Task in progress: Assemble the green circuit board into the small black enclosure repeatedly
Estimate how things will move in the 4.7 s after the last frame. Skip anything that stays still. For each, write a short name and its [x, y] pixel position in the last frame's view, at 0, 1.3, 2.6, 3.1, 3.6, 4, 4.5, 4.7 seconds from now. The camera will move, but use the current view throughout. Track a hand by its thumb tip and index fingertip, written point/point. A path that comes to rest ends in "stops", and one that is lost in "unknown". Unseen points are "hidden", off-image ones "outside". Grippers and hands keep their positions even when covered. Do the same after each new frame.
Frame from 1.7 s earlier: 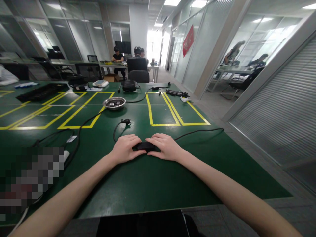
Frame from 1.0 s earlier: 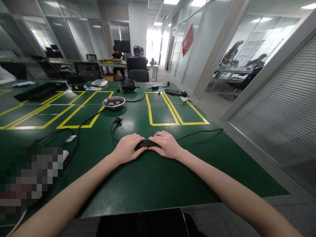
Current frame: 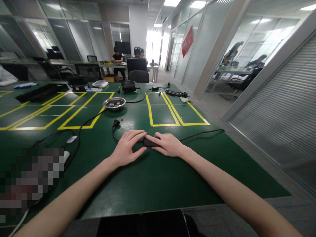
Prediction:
green circuit board with power cord: hidden hidden [198, 124] [199, 121] [198, 122] [197, 122] [202, 119] [201, 121]
black enclosure top half: [150, 142] [207, 113] [202, 123] [198, 122] [197, 124] stops
black enclosure bottom half: [150, 145] [205, 115] [197, 127] [197, 123] [195, 124] stops
left hand: [144, 146]/[147, 135] [143, 148]/[147, 144] [144, 149]/[148, 145] stops
right hand: [152, 147]/[145, 136] [202, 115]/[211, 109] [207, 123]/[206, 121] [193, 123]/[198, 121] [193, 123]/[196, 121] [193, 124]/[194, 122] [202, 123]/[201, 117] [202, 125]/[201, 120]

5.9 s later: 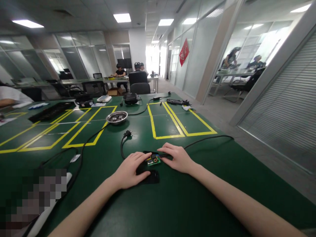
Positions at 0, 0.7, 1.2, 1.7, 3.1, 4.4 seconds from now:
green circuit board with power cord: [153, 160] [150, 159] [149, 158] [151, 157] [151, 177] [151, 169]
left hand: [148, 173]/[153, 155] [146, 165]/[148, 152] [139, 159]/[137, 162] [141, 151]/[130, 159] [141, 174]/[123, 174] [139, 169]/[143, 170]
right hand: [161, 157]/[157, 155] [157, 158]/[165, 161] [156, 157]/[165, 160] [159, 149]/[171, 160] [157, 171]/[173, 177] [163, 175]/[159, 171]

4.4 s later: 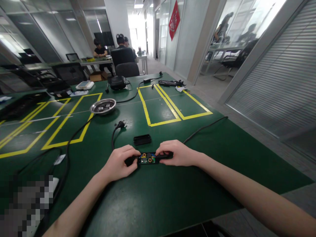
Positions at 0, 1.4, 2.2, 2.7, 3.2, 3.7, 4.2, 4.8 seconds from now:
black enclosure top half: [142, 140] [142, 140] [147, 151] [147, 154] [147, 155] [147, 154] stops
left hand: [135, 160]/[140, 159] [143, 158]/[140, 140] [144, 160]/[147, 147] [145, 161]/[148, 150] [147, 159]/[146, 152] [149, 160]/[147, 153] [148, 157]/[143, 151] [150, 158]/[148, 151]
right hand: [161, 161]/[157, 158] [153, 152]/[146, 139] [154, 154]/[151, 150] [156, 160]/[155, 156] [154, 161]/[146, 152] [152, 160]/[148, 151] [152, 160]/[148, 147] [152, 155]/[151, 151]

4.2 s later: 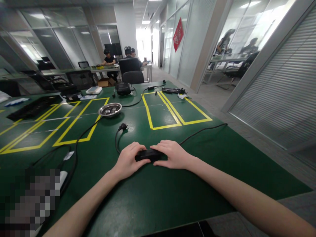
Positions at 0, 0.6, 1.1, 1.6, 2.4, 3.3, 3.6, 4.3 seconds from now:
green circuit board with power cord: hidden hidden hidden hidden hidden [198, 123] [197, 121] [192, 122]
black enclosure top half: [150, 153] [151, 153] [155, 149] [204, 110] [195, 118] [201, 119] [199, 119] [190, 120]
black enclosure bottom half: [150, 158] [151, 157] [154, 154] [203, 113] [194, 122] [196, 125] [195, 123] [189, 124]
left hand: [150, 159]/[145, 153] [151, 160]/[150, 153] [149, 156]/[151, 143] [148, 160]/[152, 156] stops
right hand: [153, 161]/[150, 149] [153, 157]/[153, 153] [157, 153]/[151, 143] [200, 112]/[205, 108] [192, 121]/[196, 117] [202, 118]/[206, 114] [193, 121]/[197, 119] [187, 126]/[188, 123]

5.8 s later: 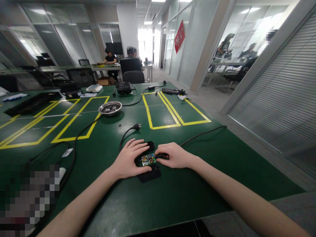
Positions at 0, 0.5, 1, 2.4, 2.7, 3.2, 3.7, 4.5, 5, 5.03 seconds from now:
green circuit board with power cord: [149, 160] [149, 159] [148, 158] [149, 157] [149, 158] [149, 158] [150, 168] stops
left hand: [150, 168]/[151, 150] [143, 164]/[141, 160] [142, 164]/[139, 161] [143, 163]/[143, 158] [143, 167]/[143, 158] [143, 167]/[143, 158] [143, 176]/[140, 172] [141, 182]/[141, 171] [143, 178]/[139, 167] [143, 177]/[139, 167]
right hand: [157, 161]/[155, 159] [156, 163]/[153, 155] [155, 160]/[150, 150] [157, 161]/[154, 155] [156, 162]/[153, 156] [156, 162]/[154, 156] [158, 172]/[157, 165] [157, 175]/[157, 166] [158, 167]/[159, 164] [158, 166]/[160, 164]

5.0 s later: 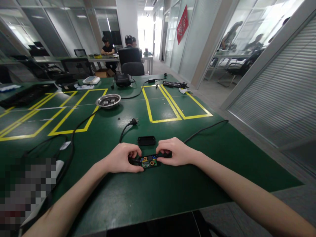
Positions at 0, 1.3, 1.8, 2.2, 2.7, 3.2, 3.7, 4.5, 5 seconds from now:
black enclosure top half: [147, 140] [147, 140] [146, 140] [148, 143] [148, 148] [148, 149] [149, 157] [151, 160] [150, 156]
left hand: [142, 169]/[138, 160] [141, 149]/[135, 156] [140, 143]/[138, 147] [140, 148]/[143, 139] [139, 152]/[143, 147] [137, 149]/[142, 148] [139, 149]/[142, 148] [155, 168]/[143, 161] [152, 165]/[140, 160]
right hand: [157, 159]/[159, 157] [157, 152]/[155, 152] [156, 148]/[153, 147] [154, 147]/[151, 142] [155, 150]/[153, 148] [154, 149]/[152, 148] [155, 148]/[152, 147] [156, 169]/[156, 161] [153, 162]/[152, 157]

